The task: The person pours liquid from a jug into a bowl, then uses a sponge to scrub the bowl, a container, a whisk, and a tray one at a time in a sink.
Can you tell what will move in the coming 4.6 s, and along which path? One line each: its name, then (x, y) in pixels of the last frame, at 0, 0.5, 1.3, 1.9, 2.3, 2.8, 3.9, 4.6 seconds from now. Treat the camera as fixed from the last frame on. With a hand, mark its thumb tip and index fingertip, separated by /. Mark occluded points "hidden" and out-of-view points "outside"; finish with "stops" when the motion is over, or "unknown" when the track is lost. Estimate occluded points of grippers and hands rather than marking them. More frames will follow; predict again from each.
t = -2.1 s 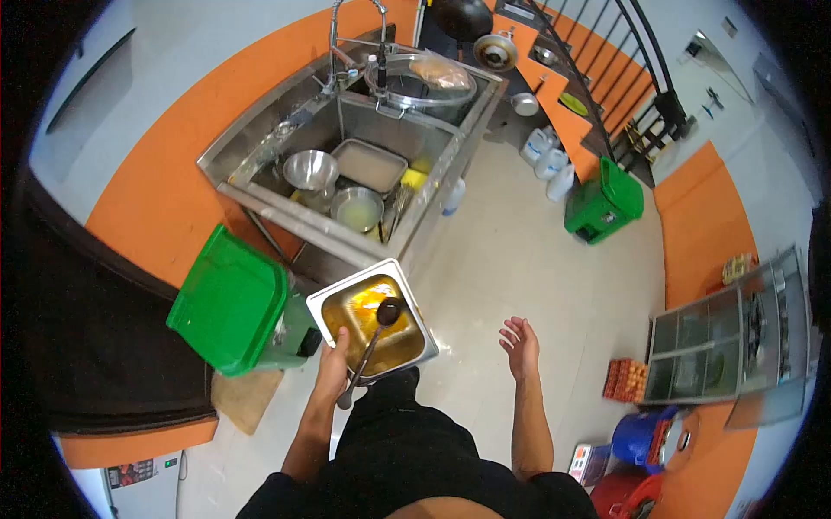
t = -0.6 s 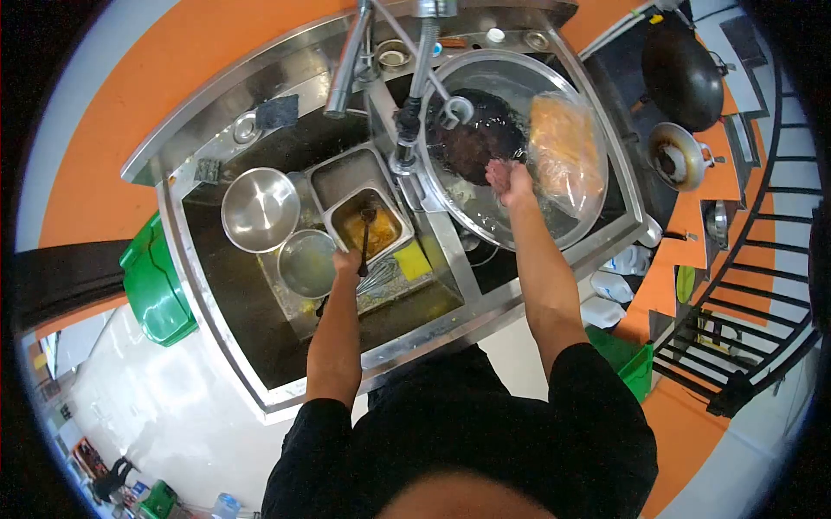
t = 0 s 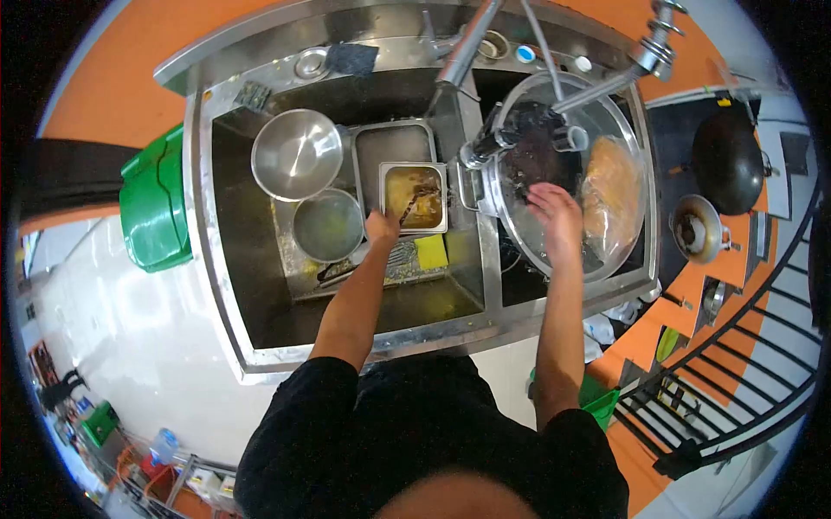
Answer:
small dark ladle: (410, 208) (393, 211) stops
smaller steel bowl: (327, 224) (327, 224) (329, 229) (317, 226) (290, 239) (296, 239) (592, 330) (488, 341)
plastic jug of blue detergent: (482, 253) (482, 253) (482, 253) (482, 253) (482, 253) (482, 253) (482, 253) (512, 302)
left hand: (392, 207)/(382, 211) (352, 243)/(346, 246) (331, 228)/(324, 221) (305, 247)/(284, 224) (278, 264)/(271, 234) (292, 272)/(282, 261) (590, 370)/(582, 354) (495, 359)/(485, 352)
right hand: (548, 191)/(541, 186) (523, 186)/(503, 190) (516, 174)/(500, 174) (494, 254)/(487, 249) (473, 302)/(472, 297) (518, 392)/(524, 392) (530, 335)/(528, 336) (538, 302)/(541, 298)

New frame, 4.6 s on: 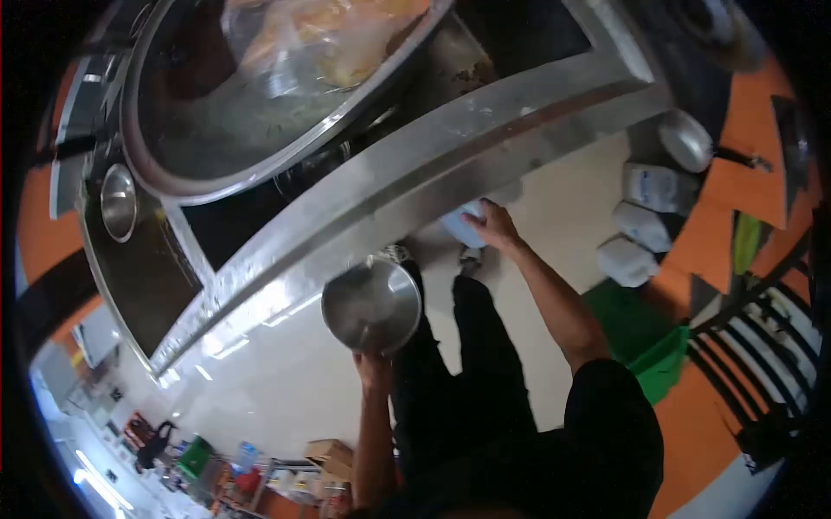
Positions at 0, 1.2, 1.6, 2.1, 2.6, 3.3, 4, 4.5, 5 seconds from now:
smaller steel bowl: (371, 305) (458, 260) (459, 266) (450, 256) (385, 297) (207, 432) (142, 251) (140, 245) (148, 269)
plastic jug of blue detergent: (465, 226) (578, 306) (578, 304) (552, 304) (507, 224) hidden hidden hidden hidden
left hand: (374, 335)/(366, 323) (429, 296)/(417, 271) (429, 298)/(414, 272) (423, 291)/(410, 269) (378, 326)/(373, 310) (241, 458)/(236, 444) (148, 300)/(149, 277) (146, 293)/(145, 272) (140, 301)/(140, 276)
right hand: (463, 218)/(477, 208) (523, 302)/(535, 293) (520, 294)/(530, 285) (514, 302)/(538, 287) (512, 239)/(525, 224) (446, 224)/(449, 210) (112, 138)/(109, 152) (161, 100)/(165, 104) (108, 291)/(110, 279)

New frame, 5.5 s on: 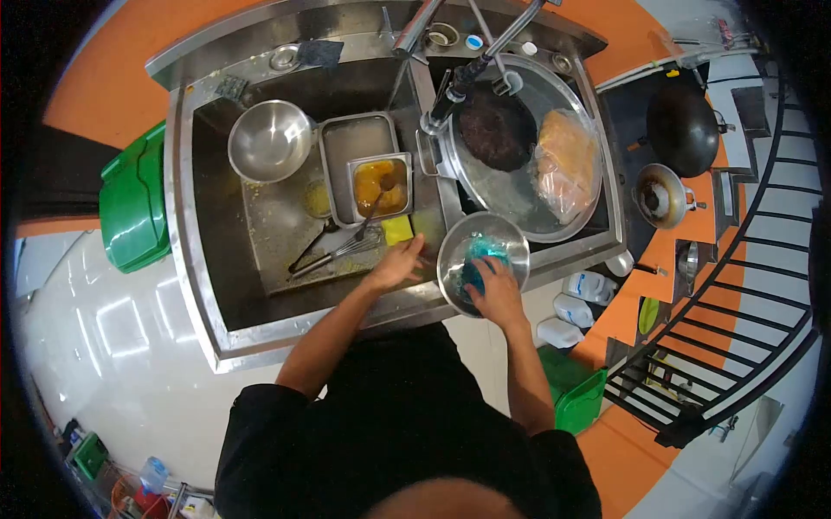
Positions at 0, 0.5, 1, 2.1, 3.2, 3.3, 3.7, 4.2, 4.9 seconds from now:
square steel container: (380, 186) (380, 186) (380, 186) (380, 186) (371, 161) (365, 163) (360, 139) (358, 149) (369, 166)
small dark ladle: (375, 204) (375, 204) (375, 204) (375, 204) (366, 191) (357, 191) (386, 192) stops
yellow sponge: (397, 230) (402, 254) (358, 204) (467, 259) (463, 261) (466, 265) (473, 240) stops
left hand: (423, 241)/(422, 244) (399, 260)/(400, 252) (374, 214)/(373, 213) (432, 261)/(429, 253) (359, 185)/(353, 181) (348, 182)/(345, 177) (342, 173)/(340, 161) (351, 181)/(345, 190) (354, 184)/(347, 194)
right hand: (473, 286)/(477, 261) (515, 303)/(522, 289) (501, 284)/(509, 265) (471, 283)/(476, 255) (465, 284)/(470, 248) (472, 282)/(476, 250) (463, 270)/(486, 230) (460, 276)/(474, 232) (461, 274)/(472, 230)

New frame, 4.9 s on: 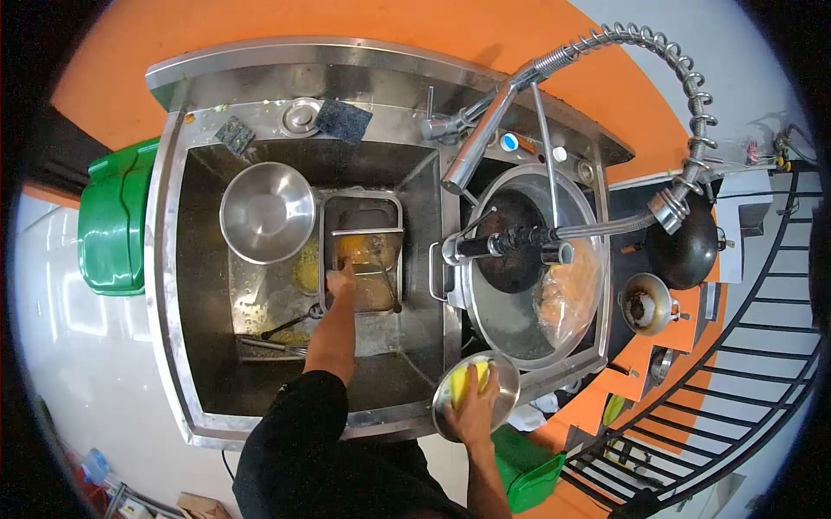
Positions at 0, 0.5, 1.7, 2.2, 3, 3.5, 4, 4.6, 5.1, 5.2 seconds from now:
square steel container: (367, 250) (370, 278) (251, 358) stops
larger steel mixing bowl: (267, 213) (267, 213) (267, 213) (259, 235) (332, 389) (318, 357) (298, 374) (291, 359) (303, 388) (307, 388)
yellow sponge: (467, 380) (472, 389) (462, 383) (475, 383) (377, 323) (329, 400) (284, 375) (328, 367) (327, 365) (325, 389)
left hand: (348, 265)/(338, 272) (338, 300)/(324, 266) (251, 290)/(236, 266) (246, 274)/(249, 271) (295, 423)/(300, 422) (275, 383)/(287, 380) (261, 393)/(274, 369) (220, 382)/(243, 365) (231, 410)/(261, 406) (267, 411)/(287, 390)
right hand: (452, 403)/(472, 366) (469, 408)/(485, 381) (459, 406)/(477, 380) (480, 404)/(488, 382) (361, 316)/(354, 310) (315, 404)/(318, 379) (283, 393)/(276, 373) (324, 376)/(314, 351) (334, 359)/(328, 344) (330, 383)/(330, 360)

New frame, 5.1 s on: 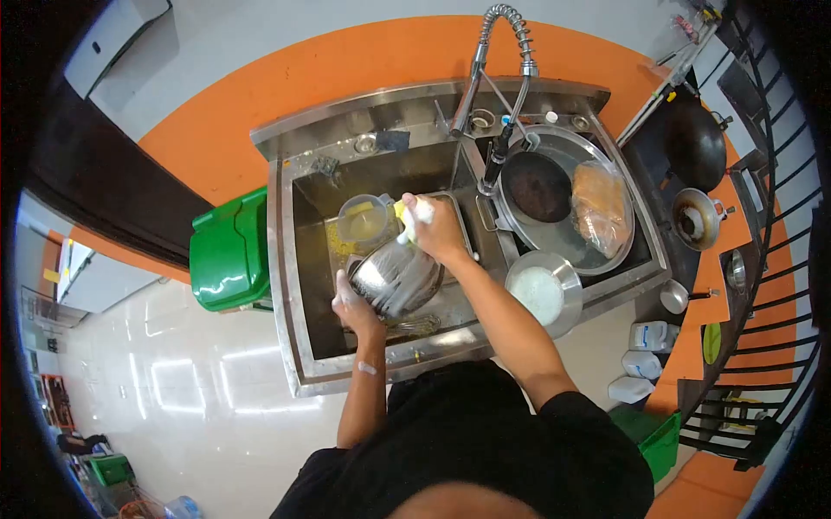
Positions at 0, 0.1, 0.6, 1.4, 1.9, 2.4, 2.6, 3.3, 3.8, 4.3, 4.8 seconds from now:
larger steel mixing bowl: (396, 278) (400, 287) (421, 281) (417, 281) (452, 303) (376, 279) (366, 288) (374, 279) (366, 274) (371, 303) (341, 288)
yellow sponge: (405, 218) (406, 235) (395, 263) (429, 298) (412, 302) (408, 282) (420, 298) (423, 305) (370, 286) (393, 236) (381, 266)
left hand: (343, 272)/(365, 276) (369, 285)/(384, 274) (392, 302)/(385, 281) (397, 310)/(390, 284) (413, 320)/(408, 286) (323, 298)/(346, 286) (332, 308)/(335, 289) (330, 304)/(337, 287) (341, 293)/(346, 282) (321, 312)/(336, 322) (309, 309)/(315, 295)
right hand: (407, 202)/(405, 210) (406, 215)/(408, 220) (406, 277)/(402, 270) (434, 285)/(424, 277) (426, 296)/(415, 276) (424, 287)/(410, 264) (425, 294)/(406, 273) (421, 289)/(411, 277) (385, 306)/(370, 279) (377, 235)/(375, 240) (370, 276)/(364, 258)

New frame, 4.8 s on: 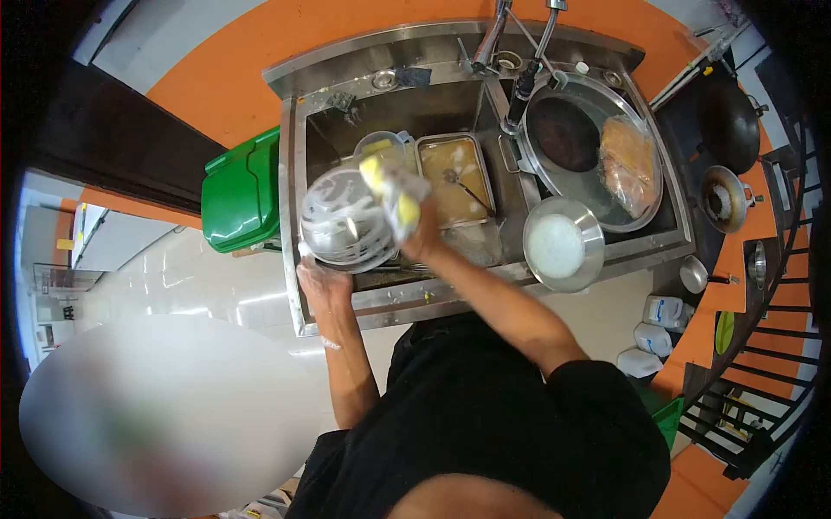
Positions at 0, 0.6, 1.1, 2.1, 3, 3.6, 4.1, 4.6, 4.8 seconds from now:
square steel container: (344, 224) (344, 224) (344, 224) (358, 158) (290, 217) (262, 311) (310, 199) (443, 163) (424, 150)
larger steel mixing bowl: (348, 219) (334, 249) (316, 303) (314, 283) (315, 304) (321, 302) (331, 280) (331, 280) hidden
yellow sponge: (390, 193) (328, 245) (424, 240) (395, 220) (439, 231) (446, 219) (483, 199) (542, 246) (550, 239)
left hand: (313, 240)/(320, 226) (309, 264)/(320, 255) (333, 322)/(331, 316) (362, 268)/(338, 245) (338, 263)/(320, 252) (340, 260)/(319, 246) (388, 236)/(389, 198) (398, 250)/(389, 225) (401, 244)/(393, 221)
right hand: (377, 203)/(372, 184) (330, 261)/(319, 242) (426, 245)/(426, 241) (392, 224)/(395, 215) (441, 238)/(430, 220) (439, 218)/(435, 208) (480, 198)/(471, 181) (549, 258)/(550, 229) (556, 255)/(557, 224)

